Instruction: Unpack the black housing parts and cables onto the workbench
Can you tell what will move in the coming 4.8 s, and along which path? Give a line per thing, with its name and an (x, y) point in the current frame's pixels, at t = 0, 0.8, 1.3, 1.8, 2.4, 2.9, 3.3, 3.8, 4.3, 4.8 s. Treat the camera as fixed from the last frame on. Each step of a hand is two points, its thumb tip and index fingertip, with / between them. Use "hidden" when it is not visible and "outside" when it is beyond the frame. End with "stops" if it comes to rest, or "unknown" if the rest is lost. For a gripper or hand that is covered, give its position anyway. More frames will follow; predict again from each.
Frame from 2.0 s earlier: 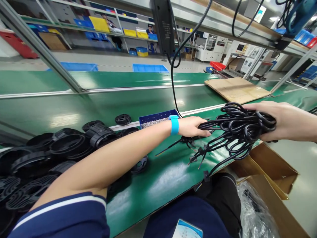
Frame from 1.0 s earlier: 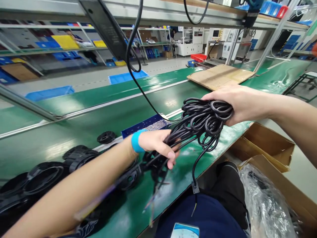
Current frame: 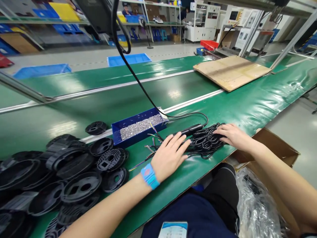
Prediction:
bundle of black cables: (198, 142) (188, 145) (194, 140) stops
large clear plastic bag: (258, 208) (258, 208) (266, 228) (259, 225) (254, 222) (230, 211) (234, 211) outside (269, 203) (269, 203)
clear plastic strip: hidden hidden hidden hidden hidden hidden hidden hidden (246, 146) (228, 124)
left hand: (184, 156)/(187, 145) (170, 155)/(169, 138) unknown
right hand: (220, 139)/(213, 134) (209, 141)/(200, 132) (276, 201)/(279, 203) unknown

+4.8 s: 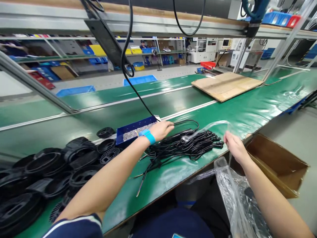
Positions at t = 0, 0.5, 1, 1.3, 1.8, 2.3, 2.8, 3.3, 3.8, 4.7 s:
bundle of black cables: (186, 145) (186, 145) (192, 144) (193, 143) (190, 144) (188, 145) (181, 145) (181, 147) (178, 148) (179, 145)
clear plastic strip: (211, 126) (198, 142) (184, 156) (176, 169) (180, 169) (179, 172) (178, 177) (184, 174) (186, 177) (182, 168)
black electric screwdriver: (182, 133) (180, 121) (178, 118) stops
left hand: (175, 128)/(175, 126) (177, 126)/(173, 124) (193, 144)/(194, 136) (195, 140)/(193, 138) (193, 132)/(190, 132) (194, 134)/(193, 126) (183, 129)/(178, 127) (179, 136)/(177, 130) (177, 132)/(173, 129) (184, 136)/(182, 131)
right hand: (225, 133)/(223, 144) (216, 142)/(216, 152) (205, 156)/(201, 151) (204, 155)/(199, 152) (204, 156)/(199, 153) (204, 155)/(200, 153) (204, 155)/(200, 153) (204, 150)/(199, 147) (187, 137)/(184, 137) (193, 138)/(191, 139)

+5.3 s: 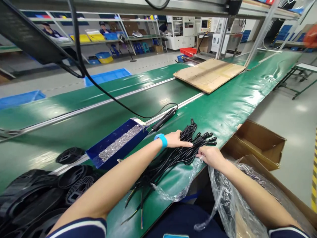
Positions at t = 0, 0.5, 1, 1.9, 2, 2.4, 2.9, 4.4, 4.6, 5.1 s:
clear plastic strip: (183, 190) (180, 192) (177, 193) (182, 187) (182, 186) (194, 187) (195, 204) (179, 180) (177, 181) (175, 189)
left hand: (192, 145)/(183, 135) (193, 151)/(192, 132) unknown
right hand: (199, 156)/(201, 156) (198, 152)/(197, 148) (195, 148)/(189, 141) (201, 150)/(197, 147) (200, 150)/(196, 147) (199, 141)/(194, 138) (200, 149)/(192, 144) (190, 148)/(189, 148) (193, 149)/(190, 146) (200, 154)/(191, 154)

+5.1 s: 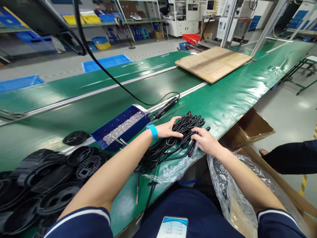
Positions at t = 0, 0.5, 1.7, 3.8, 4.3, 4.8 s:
bundle of black cables: (178, 139) (179, 138) (184, 132) (181, 134) (184, 134) (197, 118)
clear plastic strip: (176, 171) (178, 169) (204, 159) (166, 118) (163, 120) (166, 116)
left hand: (183, 136)/(182, 121) (183, 123)/(180, 125) (191, 138)/(182, 115) (191, 132)/(192, 124) (189, 120)/(186, 116) unknown
right hand: (200, 141)/(192, 140) (199, 143)/(191, 140) (219, 138)/(223, 142) (188, 128)/(189, 129) (201, 138)/(200, 138) (213, 136)/(211, 134)

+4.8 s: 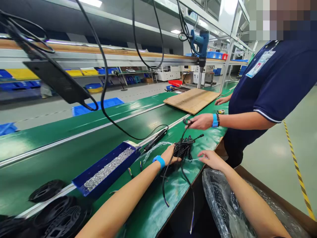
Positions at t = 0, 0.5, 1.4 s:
bundle of black cables: (184, 145) (192, 133) (199, 119)
clear plastic strip: (156, 148) (172, 129) (172, 129)
right hand: (200, 159)/(198, 157) (208, 142)/(207, 141) (214, 128)/(212, 128)

